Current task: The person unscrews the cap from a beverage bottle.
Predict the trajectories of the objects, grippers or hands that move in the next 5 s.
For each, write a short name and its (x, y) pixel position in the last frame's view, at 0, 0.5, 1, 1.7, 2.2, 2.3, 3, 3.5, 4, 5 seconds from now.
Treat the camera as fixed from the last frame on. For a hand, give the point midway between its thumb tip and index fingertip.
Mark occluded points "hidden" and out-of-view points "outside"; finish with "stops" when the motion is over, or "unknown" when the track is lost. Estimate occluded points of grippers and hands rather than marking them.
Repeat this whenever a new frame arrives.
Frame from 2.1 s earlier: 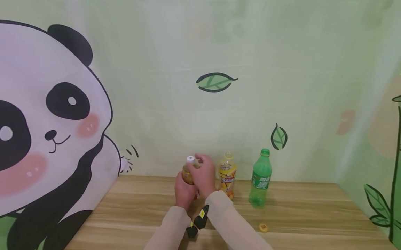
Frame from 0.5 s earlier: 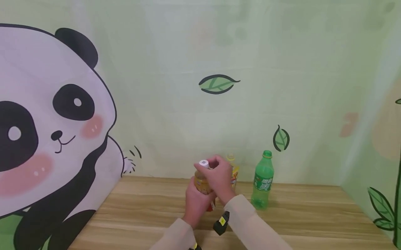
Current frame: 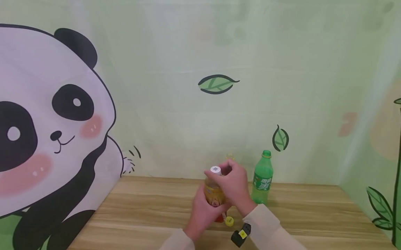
amber tea bottle: (215, 196) (225, 209) (230, 215) (231, 217) (231, 216) stops
white bottle cap: (216, 169) (226, 180) (231, 184) (230, 185) (231, 184) (231, 184) (233, 184) stops
left hand: (220, 186) (229, 197) (235, 201) (235, 203) (236, 203) (236, 203) (236, 201) stops
right hand: (208, 168) (219, 178) (223, 181) (221, 182) (222, 182) (222, 181) (224, 180) stops

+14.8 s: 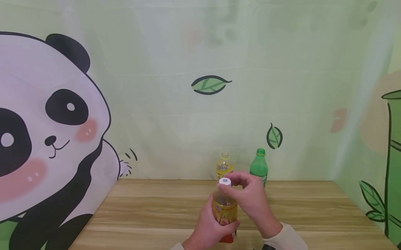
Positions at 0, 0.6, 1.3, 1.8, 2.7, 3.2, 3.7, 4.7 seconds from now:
amber tea bottle: (225, 212) (224, 211) (223, 211) (221, 210) (200, 190) (198, 184) stops
white bottle cap: (225, 181) (224, 181) (223, 181) (223, 178) (212, 196) (199, 213) (192, 220) (191, 221)
left hand: (229, 199) (228, 199) (227, 199) (226, 199) (203, 181) (200, 176) stops
right hand: (217, 178) (216, 176) (215, 178) (217, 173) (207, 191) (195, 207) (190, 216) (190, 215)

